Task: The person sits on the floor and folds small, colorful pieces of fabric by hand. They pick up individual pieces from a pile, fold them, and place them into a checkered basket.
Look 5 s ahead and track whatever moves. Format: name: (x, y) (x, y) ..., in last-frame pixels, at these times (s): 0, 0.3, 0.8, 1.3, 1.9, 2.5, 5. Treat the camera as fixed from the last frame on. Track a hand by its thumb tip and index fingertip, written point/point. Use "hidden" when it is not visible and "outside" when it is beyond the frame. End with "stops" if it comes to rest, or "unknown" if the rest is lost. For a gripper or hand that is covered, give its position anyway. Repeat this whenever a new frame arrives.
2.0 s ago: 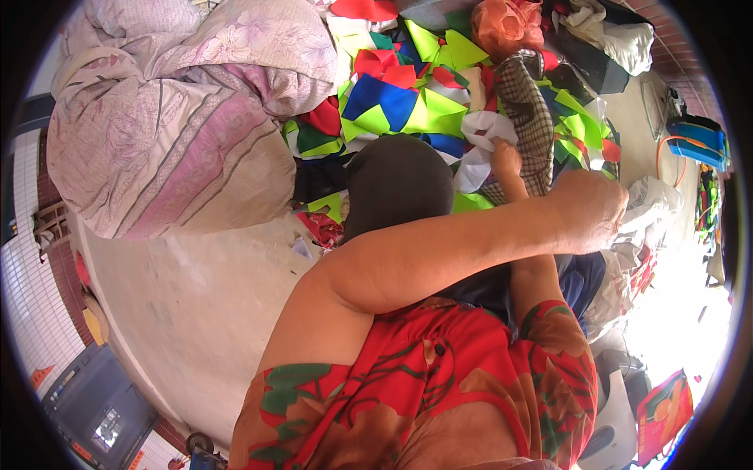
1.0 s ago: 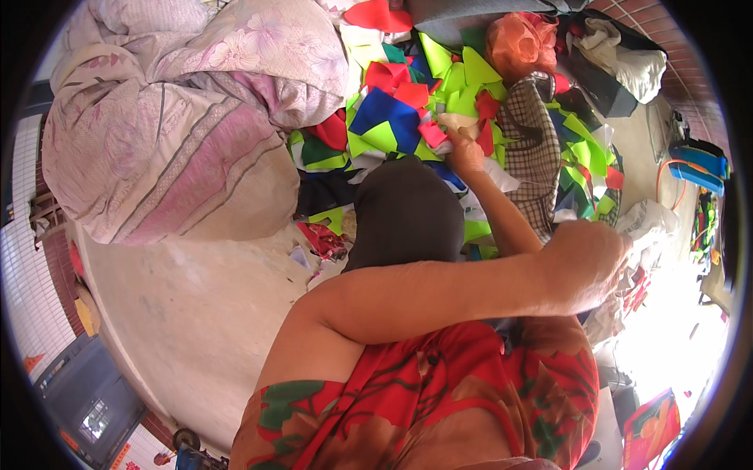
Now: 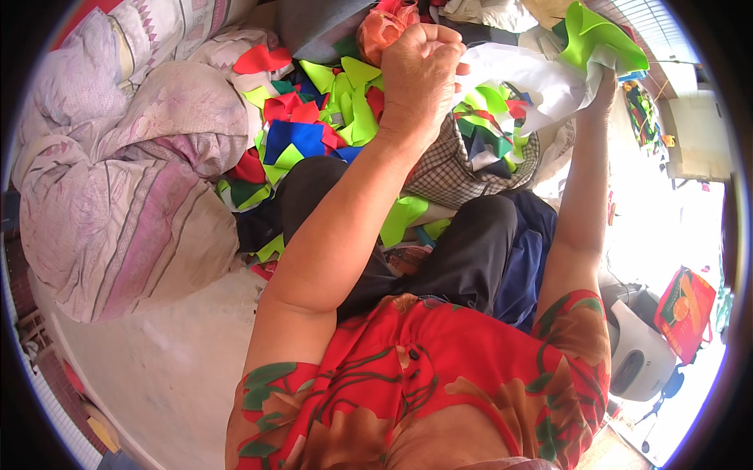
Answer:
bunch of white, green and red fabric scraps: (567, 68) (527, 80) (502, 141) stops
left hand: (459, 46)/(462, 43) (449, 39)/(451, 36) (446, 25)/(444, 25) (436, 18)/(435, 16) (436, 27)/(436, 26) (533, 94)/(521, 90) unknown
right hand: (603, 58)/(593, 44) (544, 90)/(551, 81) (485, 198)/(487, 187) (497, 210)/(500, 201) (498, 213)/(501, 205) (492, 212)/(495, 204) (484, 211)/(487, 204)

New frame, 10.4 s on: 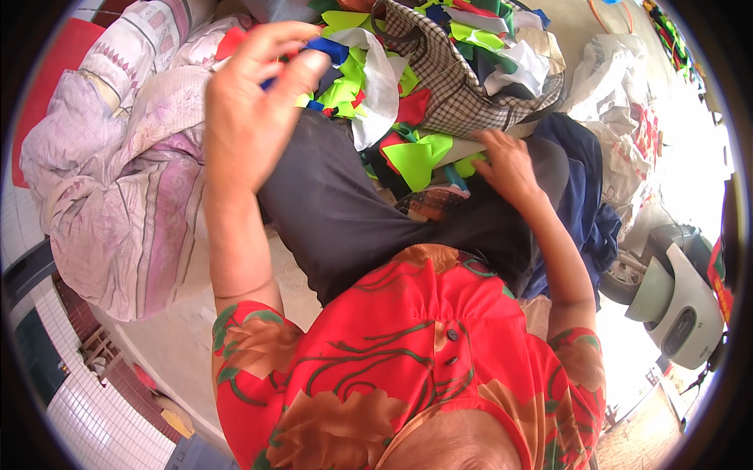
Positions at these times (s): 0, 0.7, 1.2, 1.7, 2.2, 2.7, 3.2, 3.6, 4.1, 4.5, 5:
bunch of scraps with a white strip: (376, 100) (376, 100) (379, 104) (334, 74) (334, 58) (296, 49) (296, 49) (296, 49) (296, 49) (296, 49) hidden
bunch of neon and dark green fabric scraps: hidden hidden hidden hidden (318, 153) (408, 162) (392, 144) (394, 152) (385, 129) (381, 62) outside
left hand: (320, 56)/(315, 38) (375, 132)/(366, 113) (395, 161)/(383, 122) (383, 147)/(369, 133) (289, 67)/(289, 59) (289, 70)/(290, 64) (292, 80)/(291, 69) (289, 81)/(286, 73) (292, 77)/(289, 68) (287, 67)/(289, 64) (267, 55)/(260, 46)
right hand: (478, 162)/(478, 136) (414, 165)/(422, 129) (412, 160)/(418, 141) (385, 78)/(377, 66) (376, 61)/(380, 45) (411, 151)/(427, 136) (399, 143)/(421, 135) (393, 135)/(405, 135) (380, 111)/(384, 106) (381, 64)/(369, 49) (314, 16)/outside

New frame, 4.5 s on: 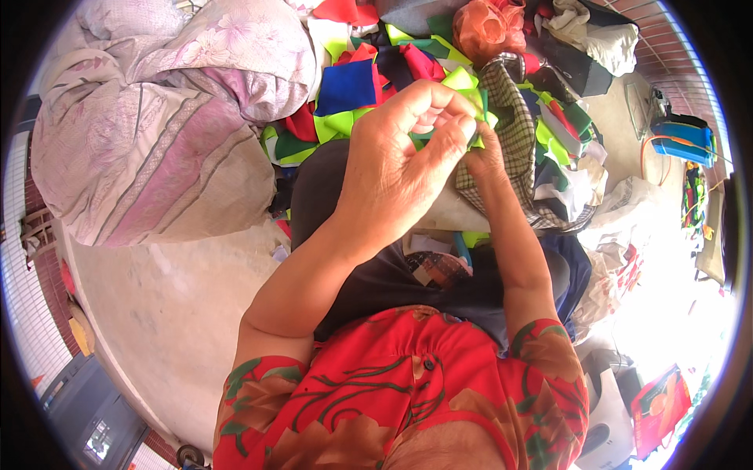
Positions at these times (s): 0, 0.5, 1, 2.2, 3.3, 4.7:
bunch of neon and dark green fabric scraps: (473, 123) (473, 25) (413, 90) stops
left hand: (472, 125)/(468, 118) (463, 96)/(458, 77) (498, 213)/(494, 194) (493, 231)/(499, 209) (492, 230)/(496, 210) (403, 216)/(396, 162)
right hand: (470, 123)/(464, 101) (467, 56)/(472, 31) (535, 208)/(539, 192) (490, 223)/(496, 210) (489, 221)/(494, 207) (539, 249)/(545, 242)

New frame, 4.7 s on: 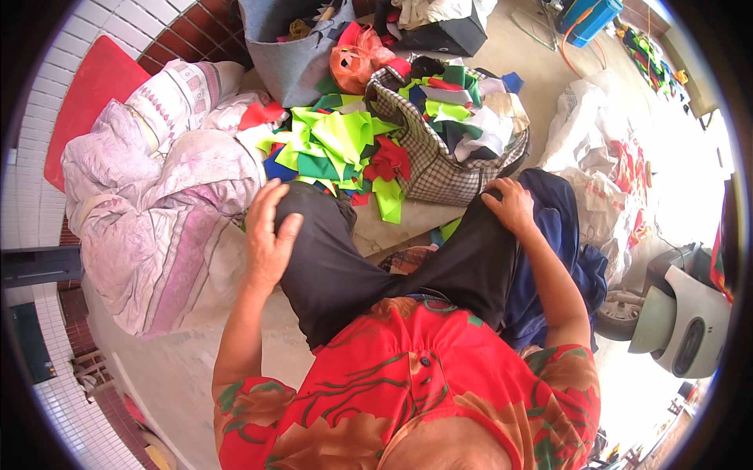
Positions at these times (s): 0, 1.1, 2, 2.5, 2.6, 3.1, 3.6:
checkered fabric basket: (447, 141) (449, 127) (453, 130) (433, 117) (435, 124) (445, 128) (445, 131)
left hand: (301, 216)/(283, 188) (226, 247)/(190, 205) (225, 242)/(194, 209) (223, 238)/(196, 209) (220, 237)/(196, 208) (216, 238)/(195, 209) (322, 271)/(283, 271)
right hand: (487, 197)/(492, 189) (446, 182)/(458, 163) (444, 188)/(457, 185) (458, 158)/(441, 120) (459, 160)/(445, 114) (459, 160)/(456, 115) (460, 159)/(460, 114)

